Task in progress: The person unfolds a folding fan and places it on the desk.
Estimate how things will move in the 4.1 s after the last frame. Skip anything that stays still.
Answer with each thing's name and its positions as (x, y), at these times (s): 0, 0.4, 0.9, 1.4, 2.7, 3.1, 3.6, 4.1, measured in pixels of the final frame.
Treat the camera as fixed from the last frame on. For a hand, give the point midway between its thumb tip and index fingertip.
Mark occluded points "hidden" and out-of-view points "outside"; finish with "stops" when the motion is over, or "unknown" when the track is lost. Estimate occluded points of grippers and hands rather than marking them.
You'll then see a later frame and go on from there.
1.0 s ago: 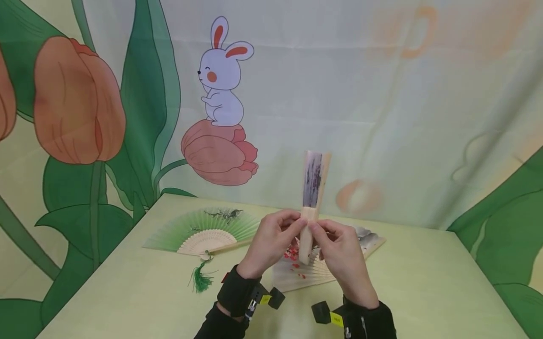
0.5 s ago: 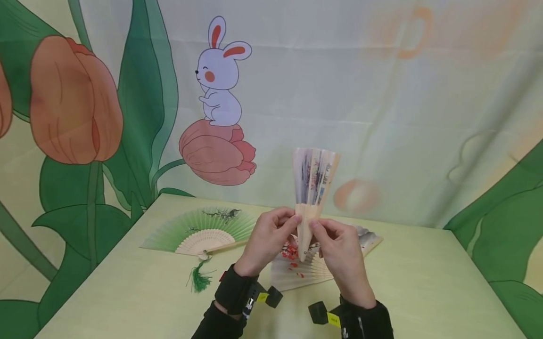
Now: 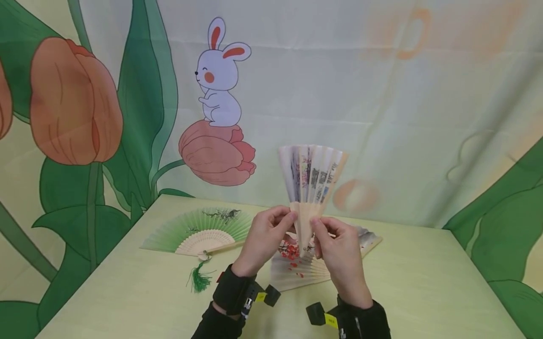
white folding fan with birds and pink blossoms: (310, 193) (308, 193) (308, 191) (311, 187) (317, 170) (320, 164) (326, 160) (327, 160)
left hand: (297, 214) (294, 216) (291, 216) (292, 213) (285, 203) (286, 202) (291, 200) (291, 200)
right hand: (308, 219) (309, 222) (313, 220) (320, 218) (332, 212) (334, 213) (345, 215) (346, 214)

